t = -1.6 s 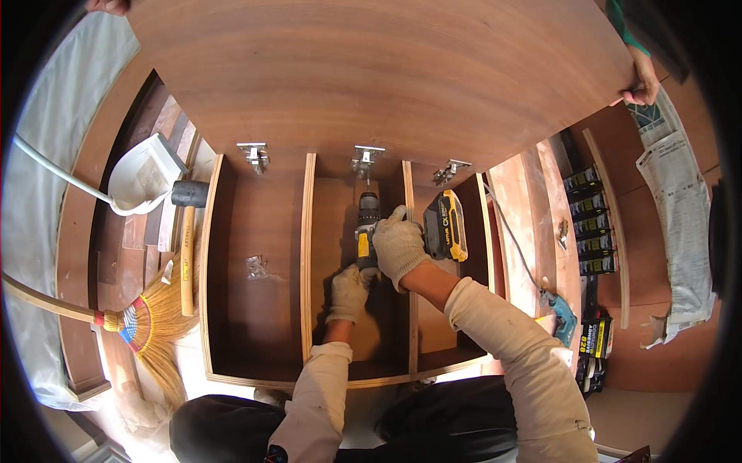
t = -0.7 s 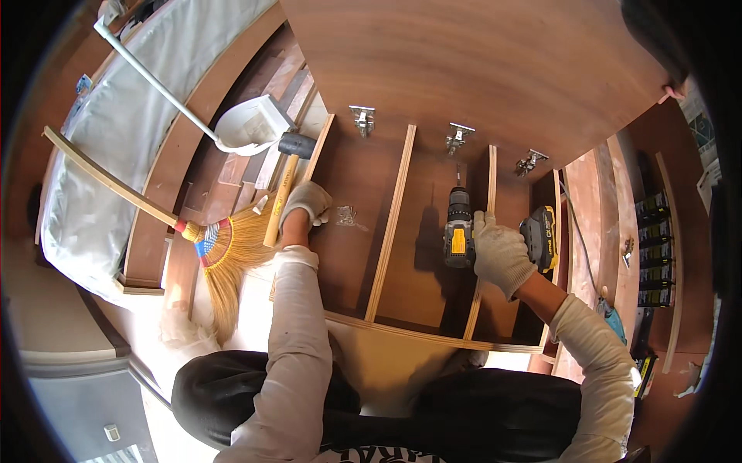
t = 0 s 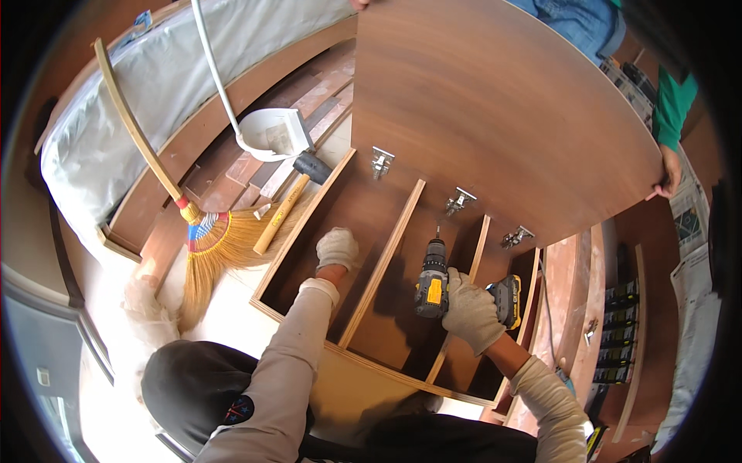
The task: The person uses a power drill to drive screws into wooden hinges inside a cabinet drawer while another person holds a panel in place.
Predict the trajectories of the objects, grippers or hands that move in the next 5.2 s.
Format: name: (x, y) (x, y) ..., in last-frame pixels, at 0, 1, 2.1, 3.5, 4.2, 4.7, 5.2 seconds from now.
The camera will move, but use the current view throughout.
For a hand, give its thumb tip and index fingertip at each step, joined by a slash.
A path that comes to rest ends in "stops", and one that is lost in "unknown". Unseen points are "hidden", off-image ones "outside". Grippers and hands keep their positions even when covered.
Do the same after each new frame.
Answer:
yellow and black cordless drill: (436, 288) (403, 293) (375, 227) (367, 228) (364, 228) (367, 225) (374, 216)
small metal screw: hidden (387, 215) hidden (374, 176) (374, 176) (374, 176) hidden
left hand: (351, 240)/(344, 239) (365, 199)/(374, 200) (388, 178)/(390, 178) (341, 218)/(359, 212) (336, 227)/(351, 219) (338, 223)/(353, 216) (351, 204)/(361, 206)
right hand: (453, 312)/(456, 273) (414, 312)/(414, 263) (389, 244)/(393, 222) (380, 237)/(388, 223) (377, 243)/(387, 230) (378, 238)/(387, 227) (388, 229)/(396, 214)

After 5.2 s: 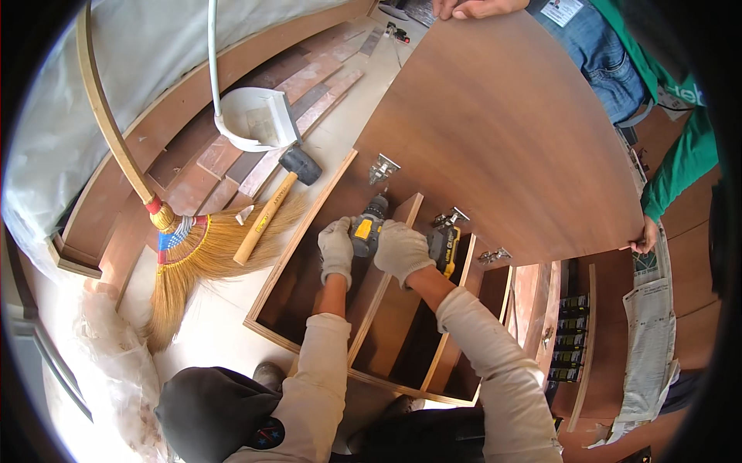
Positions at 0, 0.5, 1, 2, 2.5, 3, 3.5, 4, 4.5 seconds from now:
yellow and black cordless drill: (369, 231) (436, 359) (421, 367) (450, 379) (457, 379) (453, 376) (436, 384) (451, 380) (453, 383)
left hand: (343, 215)/(352, 217) (323, 251)/(325, 249) (330, 262)/(323, 262) (391, 291)/(389, 282) (347, 271)/(345, 265) (341, 261)/(339, 252) (348, 255)/(352, 245) (390, 202)/(391, 195) (356, 210)/(352, 206)
right hand: (385, 248)/(392, 233) (435, 387)/(450, 341) (442, 387)/(442, 351) (446, 404)/(447, 367) (445, 401)/(442, 379) (441, 401)/(441, 374) (437, 406)/(438, 365) (451, 400)/(455, 364) (454, 401)/(459, 366)

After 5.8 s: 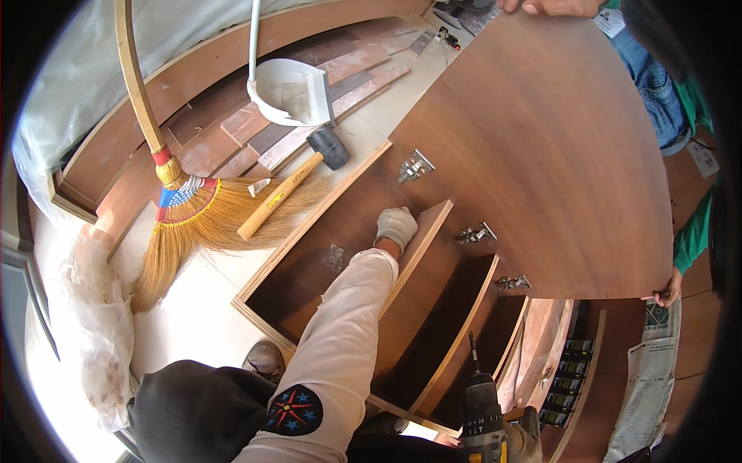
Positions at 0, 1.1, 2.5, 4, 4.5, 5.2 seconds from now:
yellow and black cordless drill: (486, 435) (470, 405) (456, 395) (452, 302) (447, 296) (447, 296)
left hand: (405, 218)/(400, 215) (467, 293)/(479, 298) (468, 290)/(472, 295) (469, 250)/(474, 250) stops
right hand: outside/(499, 421) (476, 415)/(492, 380) (469, 409)/(485, 388) (461, 323)/(467, 311) (457, 315)/(465, 305) (457, 313)/(465, 304)

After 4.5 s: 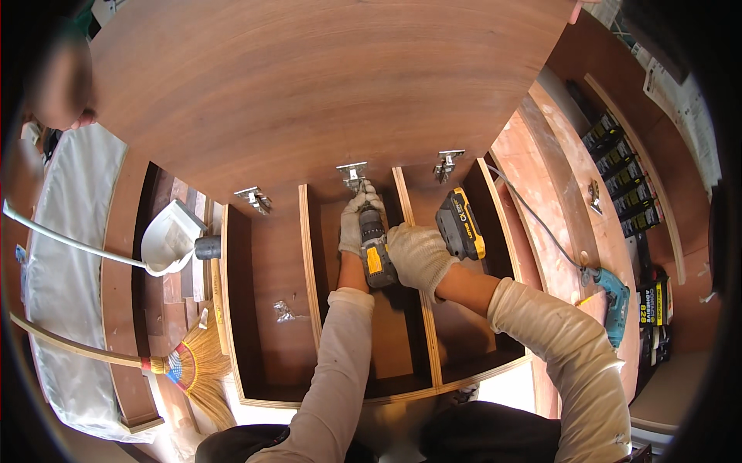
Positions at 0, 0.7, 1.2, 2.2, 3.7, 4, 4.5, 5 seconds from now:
left hand: (364, 194)/(366, 182) (365, 193)/(367, 183) (363, 193)/(365, 183) (394, 279)/(385, 256) (396, 284)/(388, 259) (397, 287)/(389, 261) (397, 286)/(388, 260) (397, 279)/(389, 255)
right hand: (405, 260)/(405, 244) (405, 259)/(406, 242) (404, 258)/(403, 240) (402, 251)/(403, 226) (411, 252)/(406, 235) (407, 258)/(406, 240) (404, 258)/(403, 241) (405, 252)/(404, 234)

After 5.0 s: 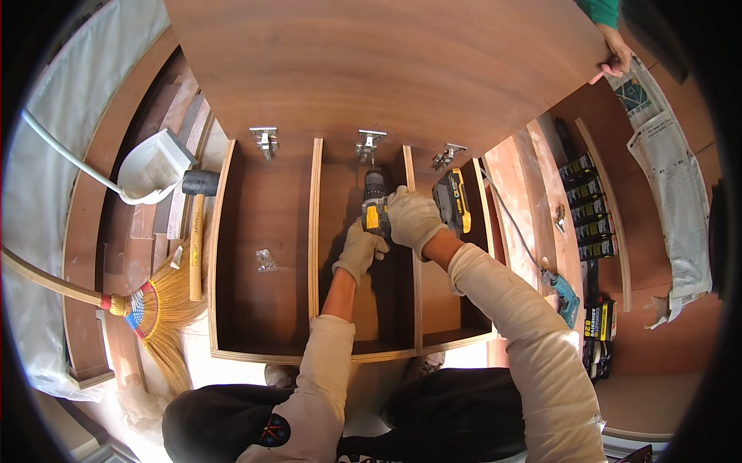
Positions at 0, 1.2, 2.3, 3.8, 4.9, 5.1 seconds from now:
yellow and black cordless drill: (377, 214) (380, 245) (393, 269) (397, 265) (403, 260) (403, 259)
left hand: (385, 245)/(380, 222) (333, 252)/(332, 246) (237, 226)/(233, 221) (262, 230)/(260, 231) (293, 217)/(291, 217) (267, 188)/(270, 185)
right hand: (400, 220)/(400, 205) (411, 251)/(407, 234) (422, 276)/(417, 255) (425, 277)/(417, 251) (427, 279)/(415, 238) (429, 279)/(418, 237)

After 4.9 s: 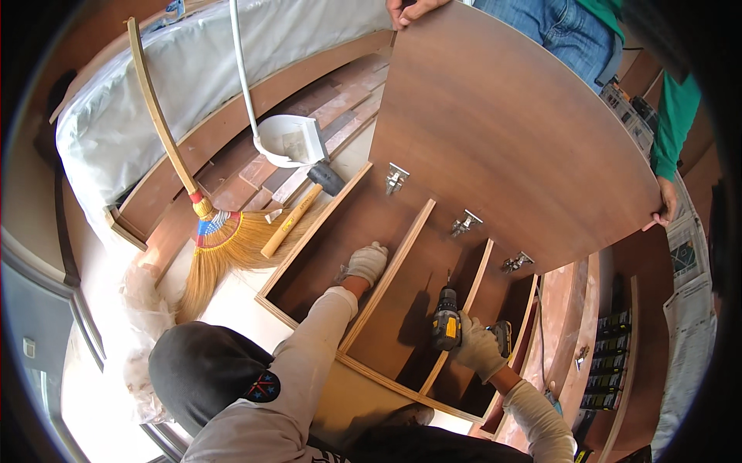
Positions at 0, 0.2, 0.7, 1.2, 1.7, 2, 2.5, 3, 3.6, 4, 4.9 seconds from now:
yellow and black cordless drill: (448, 324) (449, 323) (456, 325) (439, 335) (441, 332) (430, 323) (432, 276) (432, 275) (430, 270) (430, 273) (430, 276)
left hand: (380, 249)/(377, 249) (379, 214)/(382, 214) (425, 233)/(427, 223) (422, 233)/(430, 238) (426, 238)/(432, 243) (440, 245)/(441, 252) (453, 230)/(454, 232) stops
right hand: (458, 347)/(465, 312) (459, 348)/(468, 312) (452, 343)/(471, 299) (443, 354)/(457, 307) (447, 351)/(458, 307) (451, 339)/(457, 310) (447, 297)/(454, 280) stops

